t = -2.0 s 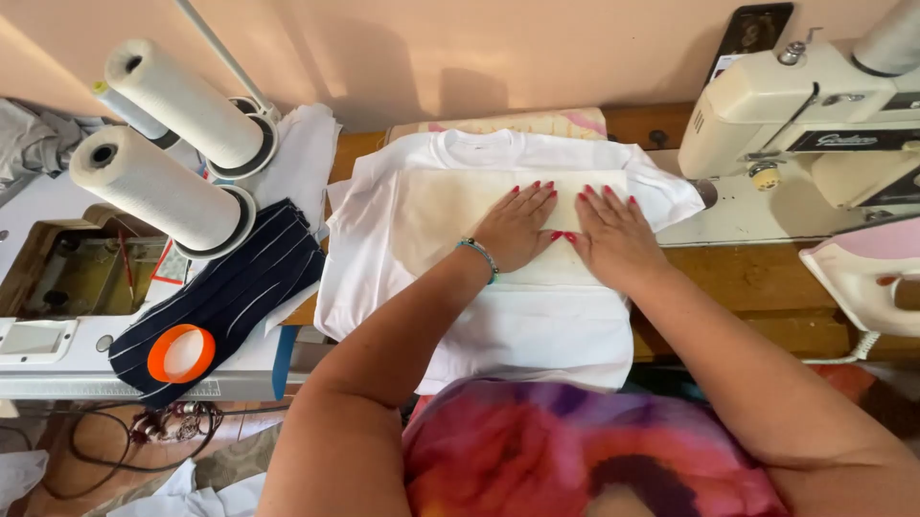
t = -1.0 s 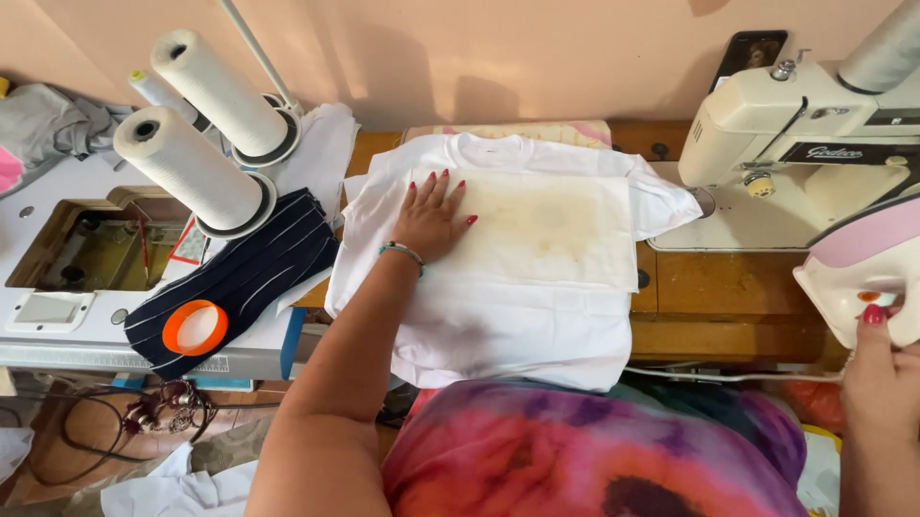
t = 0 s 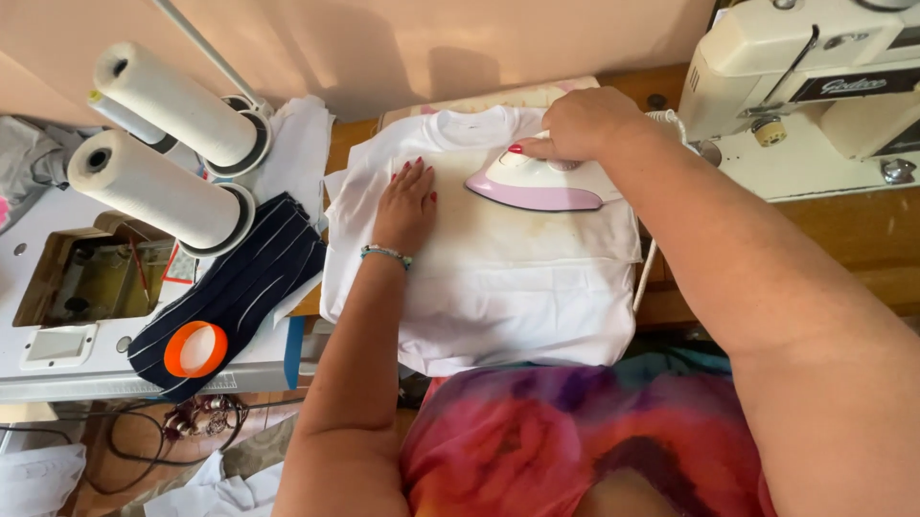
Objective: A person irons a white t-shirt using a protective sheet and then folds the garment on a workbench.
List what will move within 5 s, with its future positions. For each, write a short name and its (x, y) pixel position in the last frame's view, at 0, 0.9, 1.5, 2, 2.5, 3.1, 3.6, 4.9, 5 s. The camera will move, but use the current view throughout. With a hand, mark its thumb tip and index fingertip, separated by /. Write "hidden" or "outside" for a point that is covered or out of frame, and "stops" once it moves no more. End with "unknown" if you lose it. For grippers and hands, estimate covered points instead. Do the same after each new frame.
white and lilac iron: (549, 178) (554, 175) (559, 185) (558, 208) (549, 217) (556, 184) (573, 182) stops
right hand: (518, 150)/(553, 140) (520, 134)/(572, 150) (528, 158)/(580, 164) (533, 183)/(572, 180) (522, 191)/(561, 190) (519, 146)/(560, 143) (544, 145)/(584, 145) stops

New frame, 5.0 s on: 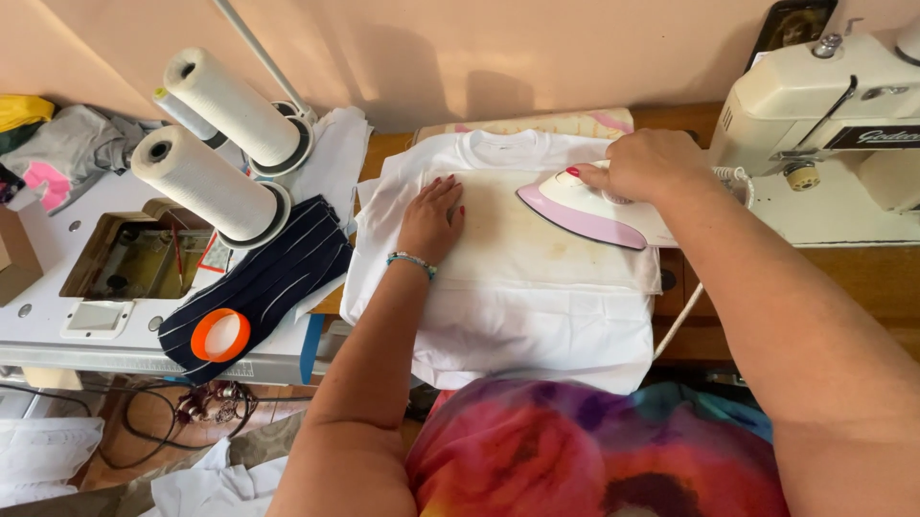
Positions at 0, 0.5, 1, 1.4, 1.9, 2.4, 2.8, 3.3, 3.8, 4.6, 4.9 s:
white and lilac iron: (598, 210) (601, 208) (581, 254) (564, 221) (599, 210) (561, 215) (574, 256) (535, 228) (593, 210) (542, 219) (555, 246)
left hand: (461, 210)/(461, 186) (460, 208)/(460, 184) (458, 208)/(460, 185) (456, 208)/(458, 188) (456, 210)/(459, 188) (455, 192)/(447, 173) (451, 189)/(449, 175) stops
right hand: (577, 171)/(615, 173) (576, 171)/(613, 174) (559, 230)/(599, 226) (534, 185)/(581, 186) (577, 165)/(623, 173) (533, 189)/(573, 184) (551, 233)/(592, 230) (503, 195)/(548, 195) (568, 167)/(614, 171) (509, 191)/(549, 186) (527, 220)/(563, 217)

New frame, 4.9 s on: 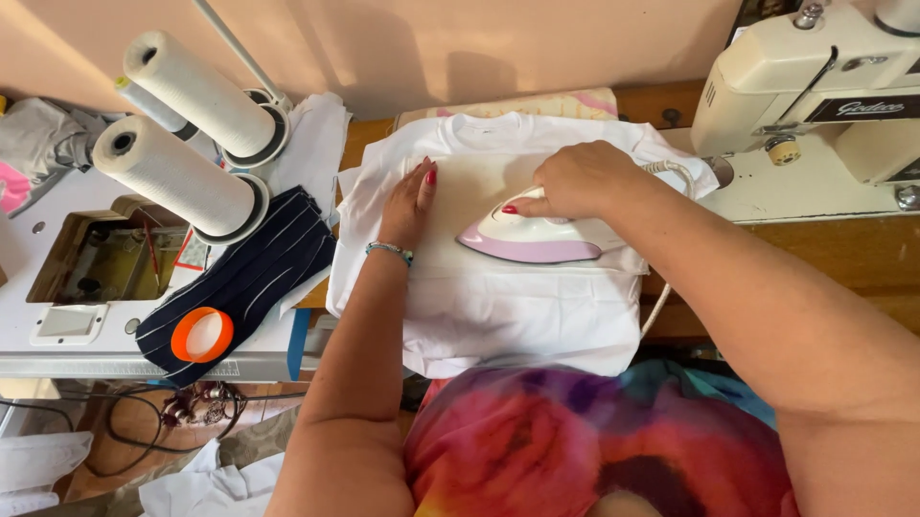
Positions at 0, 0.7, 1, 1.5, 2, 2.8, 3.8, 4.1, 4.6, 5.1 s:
white and lilac iron: (543, 231) (549, 193) (535, 191) (532, 214) (542, 227) (560, 226) (552, 225) (547, 212) (562, 185) (521, 186)
cream protective sheet: (523, 213) (525, 212) (523, 213) (522, 208) (511, 211) (503, 207) (506, 211) (512, 202) (523, 209) (518, 207)
right hand: (514, 206)/(550, 202) (525, 162)/(561, 159) (503, 158)/(541, 153) (507, 185)/(553, 190) (514, 202)/(551, 194) (530, 195)/(576, 204) (525, 196)/(560, 190) (515, 181)/(556, 177) (536, 144)/(583, 148) (491, 153)/(532, 153)

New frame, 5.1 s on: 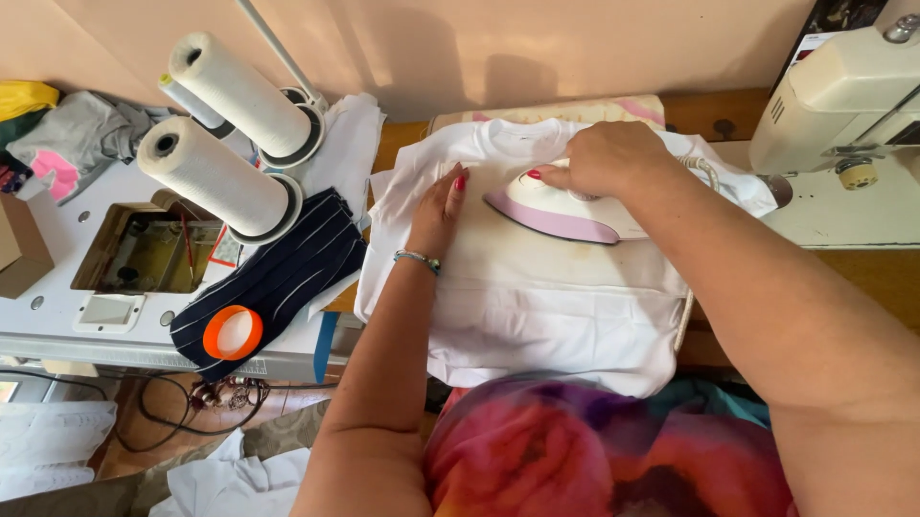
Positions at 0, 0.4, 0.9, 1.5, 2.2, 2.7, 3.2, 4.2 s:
white and lilac iron: (568, 208) (594, 262) (577, 221) (601, 202) (654, 240) outside outside outside
cream protective sheet: (561, 227) (561, 228) (560, 232) (570, 230) (572, 230) (572, 230) (577, 248) (818, 286)
white t-shirt with logo: (535, 267) (535, 267) (535, 267) (535, 267) (535, 267) (535, 267) (535, 267) (555, 255)
left hand: (460, 183)/(465, 170) (464, 184)/(466, 171) (464, 185)/(465, 172) (468, 185)/(467, 173) (471, 185)/(469, 171) (480, 192)/(467, 164) (506, 203)/(502, 205) (446, 148)/(448, 143)
right hand: (540, 174)/(581, 173) (574, 235)/(611, 229) (547, 183)/(591, 176) (569, 163)/(614, 164) (642, 233)/(690, 227) outside outside (738, 313)/(711, 283)

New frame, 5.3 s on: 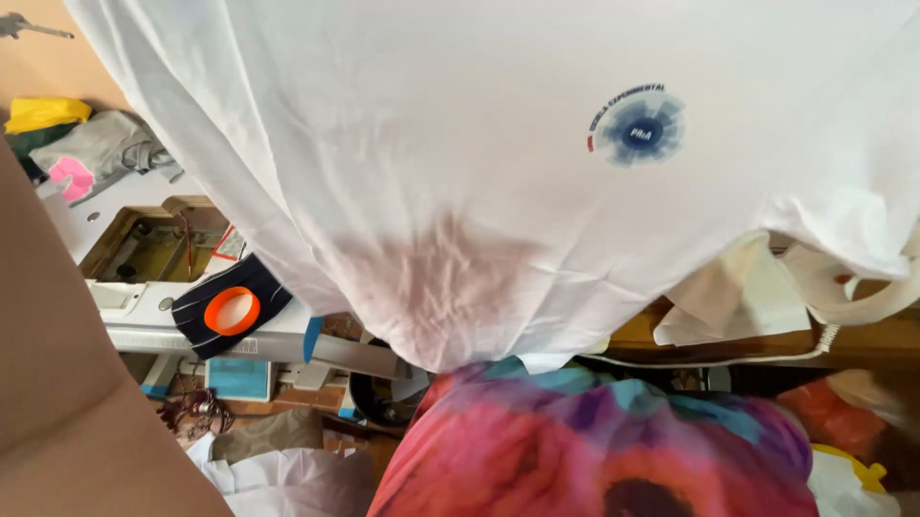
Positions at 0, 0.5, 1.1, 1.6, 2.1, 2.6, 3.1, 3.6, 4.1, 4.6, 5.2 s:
white t-shirt with logo: hidden hidden (553, 169) (554, 239) (519, 240) (519, 240) (524, 246) (520, 235) stops
small white paper scrap: hidden hidden hidden hidden hidden hidden hidden hidden hidden (573, 289) (820, 449)

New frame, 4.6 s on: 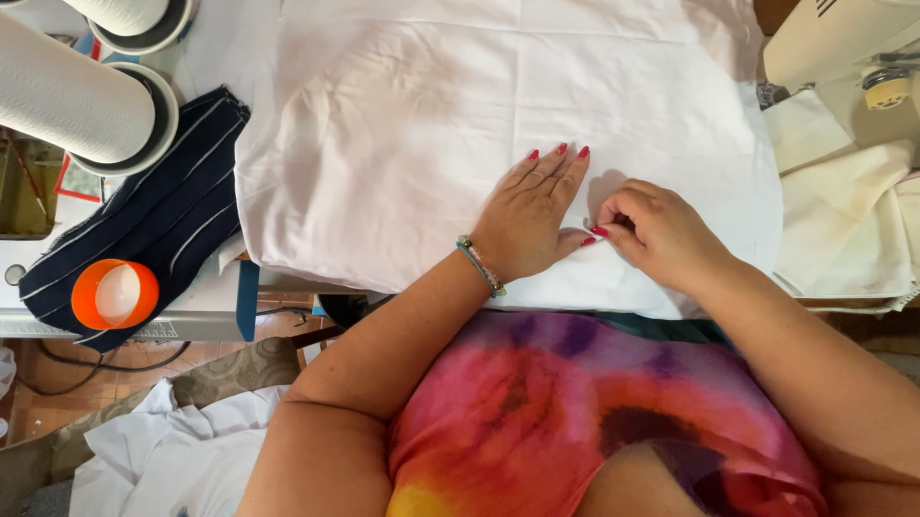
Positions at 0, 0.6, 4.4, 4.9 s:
white t-shirt with logo: (515, 146) (515, 146) (551, 101) (542, 99)
small white paper scrap: (594, 230) (836, 394) hidden hidden
left hand: (586, 236)/(585, 156) (618, 378)/(653, 337) (294, 118)/(261, 119) (235, 102)/(231, 108)
right hand: (604, 231)/(610, 220) (846, 392)/(836, 382) unknown

